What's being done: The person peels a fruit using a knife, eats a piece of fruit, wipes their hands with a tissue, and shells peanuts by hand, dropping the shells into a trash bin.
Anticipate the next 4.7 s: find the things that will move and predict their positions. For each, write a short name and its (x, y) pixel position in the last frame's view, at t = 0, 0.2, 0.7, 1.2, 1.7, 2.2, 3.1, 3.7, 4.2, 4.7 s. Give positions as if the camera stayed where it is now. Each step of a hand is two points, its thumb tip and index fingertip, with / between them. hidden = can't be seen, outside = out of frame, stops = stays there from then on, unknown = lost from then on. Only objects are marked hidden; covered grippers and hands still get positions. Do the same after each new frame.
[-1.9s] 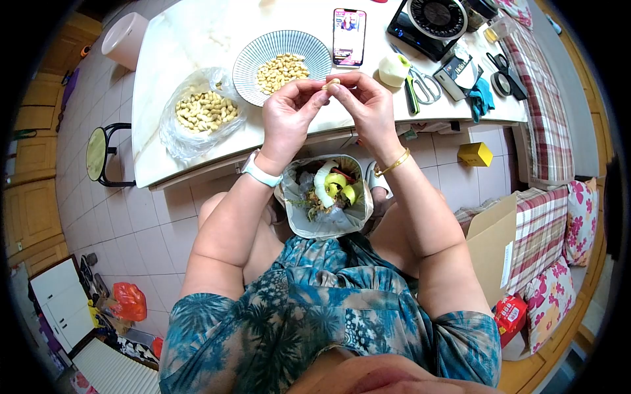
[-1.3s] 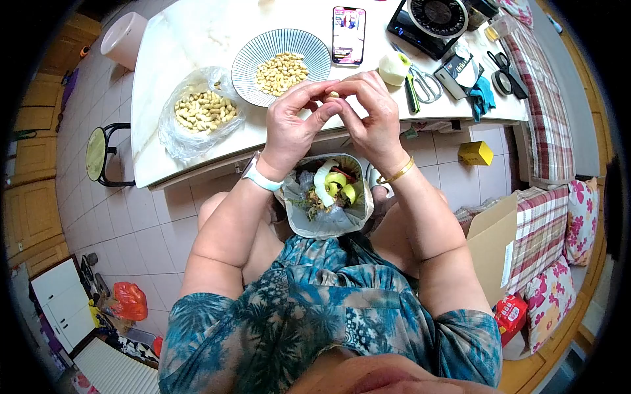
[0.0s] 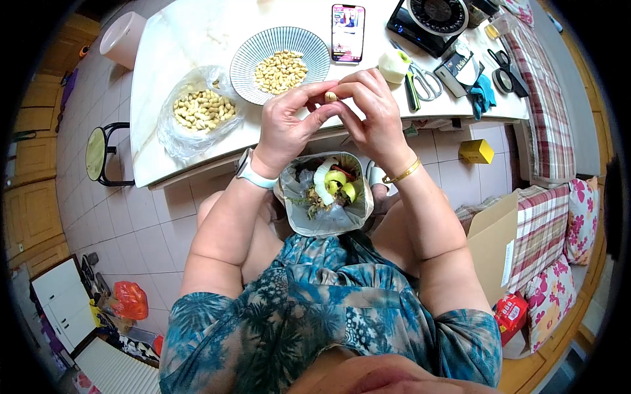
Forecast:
peanut in shell: (330, 97) (331, 96) (324, 99) (323, 106) (323, 112) (324, 110) (324, 106) (325, 110) (322, 113) (334, 98)
left hand: (338, 109)/(336, 82) (338, 111)/(336, 84) (317, 93)/(328, 89) (319, 105)/(330, 96) (321, 112)/(333, 106) (319, 106)/(337, 104) (318, 103)/(329, 93) (321, 108)/(335, 100) stops
right hand: (336, 104)/(339, 94) (335, 106)/(338, 95) (333, 105)/(334, 97) (331, 114)/(334, 105) (332, 119)/(336, 112) (336, 118)/(335, 110) (329, 150)/(325, 148) (336, 115)/(337, 111) (333, 118)/(335, 109) (342, 100)/(340, 94)

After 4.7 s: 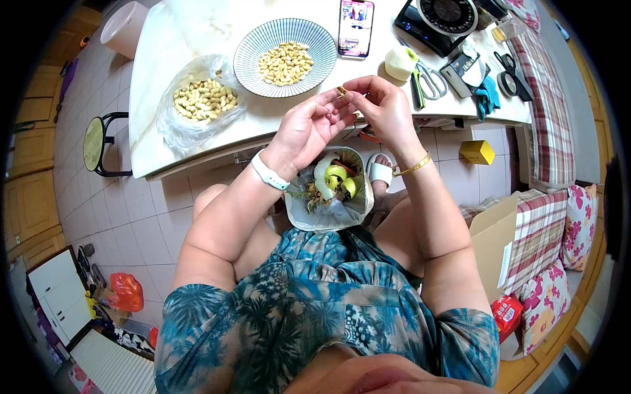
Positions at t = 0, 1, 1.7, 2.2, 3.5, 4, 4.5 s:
peanut in shell: (341, 92) hidden hidden hidden hidden (324, 121) hidden
left hand: (330, 105)/(346, 93) (327, 91)/(342, 100) (338, 108)/(350, 118) (350, 186)/(347, 191) (341, 141)/(348, 147) (319, 118)/(334, 113) (321, 116)/(335, 118)
right hand: (349, 94)/(347, 88) (337, 185)/(338, 183) (352, 102)/(352, 98) (348, 121)/(351, 117) (345, 125)/(347, 120) (339, 127)/(339, 118) (331, 123)/(333, 119)

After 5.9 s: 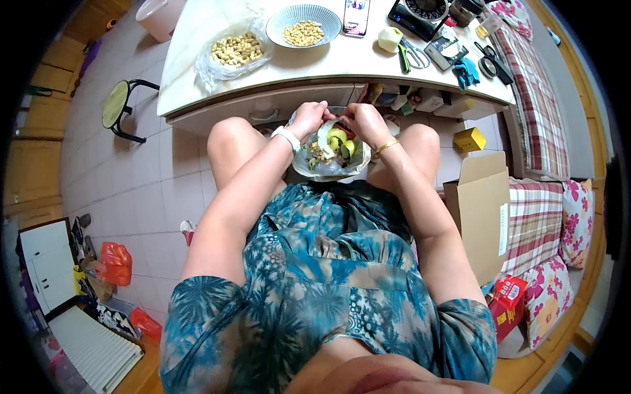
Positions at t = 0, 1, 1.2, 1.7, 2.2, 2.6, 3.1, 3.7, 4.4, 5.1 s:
left hand: (328, 101)/(333, 114) (326, 87)/(331, 95) (332, 92)/(341, 92) (315, 92)/(326, 95) (316, 97)/(325, 90) (320, 103)/(326, 93) (323, 100)/(332, 92) (317, 97)/(334, 93) (316, 93)/(333, 93) (316, 89)/(334, 88)
right hand: (347, 120)/(347, 116) (345, 97)/(339, 100) (347, 101)/(342, 98) (336, 95)/(331, 96) (338, 94)/(333, 93) (340, 84)/(333, 82) (328, 40)/(327, 36) (329, 105)/(330, 101) (312, 34)/(311, 29) (326, 108)/(325, 103)

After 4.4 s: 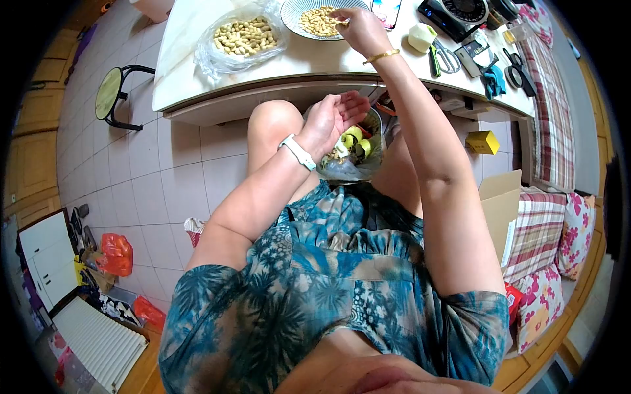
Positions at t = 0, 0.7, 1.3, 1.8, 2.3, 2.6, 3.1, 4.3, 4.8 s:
left hand: (339, 94)/(359, 96) (340, 90)/(360, 89) (352, 103)/(364, 98) (355, 103)/(362, 100) (356, 101)/(362, 112) (350, 101)/(360, 102) (348, 98)/(356, 108) (334, 90)/(358, 96) (317, 85)/(346, 90)
right hand: (337, 23)/(336, 17) (351, 115)/(351, 109) (358, 107)/(361, 103) (363, 100)/(359, 97) (366, 106)/(364, 112) (363, 110)/(360, 115) (358, 108)/(356, 112) (355, 107)/(356, 101) (361, 109)/(365, 108)

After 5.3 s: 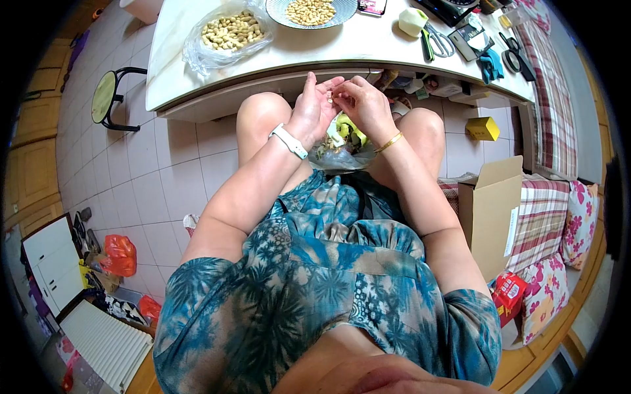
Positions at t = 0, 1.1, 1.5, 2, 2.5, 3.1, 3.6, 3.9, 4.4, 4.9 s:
left hand: (309, 73)/(346, 80) (307, 72)/(341, 80) (300, 70)/(339, 74) (302, 70)/(341, 75) (307, 71)/(345, 77) (310, 70)/(348, 77) (353, 117)/(356, 106) (347, 121)/(353, 113) (342, 93)/(352, 101) (358, 110)/(347, 97)
right hand: (340, 99)/(341, 94) (324, 54)/(325, 48) (335, 33)/(334, 22) (336, 102)/(338, 98) (333, 103)/(334, 97) (333, 104)/(340, 100) (329, 23)/(334, 19) (326, 6)/(324, 3) (344, 83)/(338, 84) (363, 94)/(336, 96)

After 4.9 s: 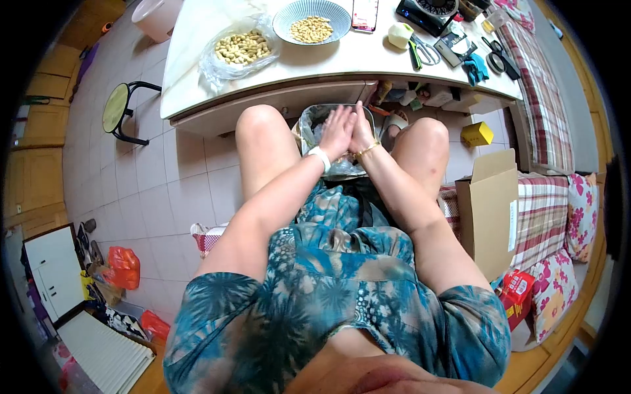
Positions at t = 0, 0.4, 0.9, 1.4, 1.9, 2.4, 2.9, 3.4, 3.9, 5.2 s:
peanut in shell: hidden hidden hidden hidden hidden hidden hidden (253, 37) (330, 79) (353, 92)
left hand: (356, 118)/(345, 108) (352, 96)/(358, 94) (339, 81)/(359, 83) (241, 81)/(235, 67) (250, 84)/(249, 73) (251, 45)/(252, 41) (263, 39)/(257, 37) (256, 40)/(254, 36) (335, 81)/(325, 65) (354, 93)/(349, 89)
right hand: (360, 103)/(336, 107) (357, 104)/(345, 114) (346, 95)/(343, 82) (356, 116)/(356, 106) (351, 131)/(349, 121) (352, 132)/(350, 122) (352, 131)/(350, 122) (353, 131)/(350, 122) (343, 92)/(342, 70) (352, 96)/(356, 88)

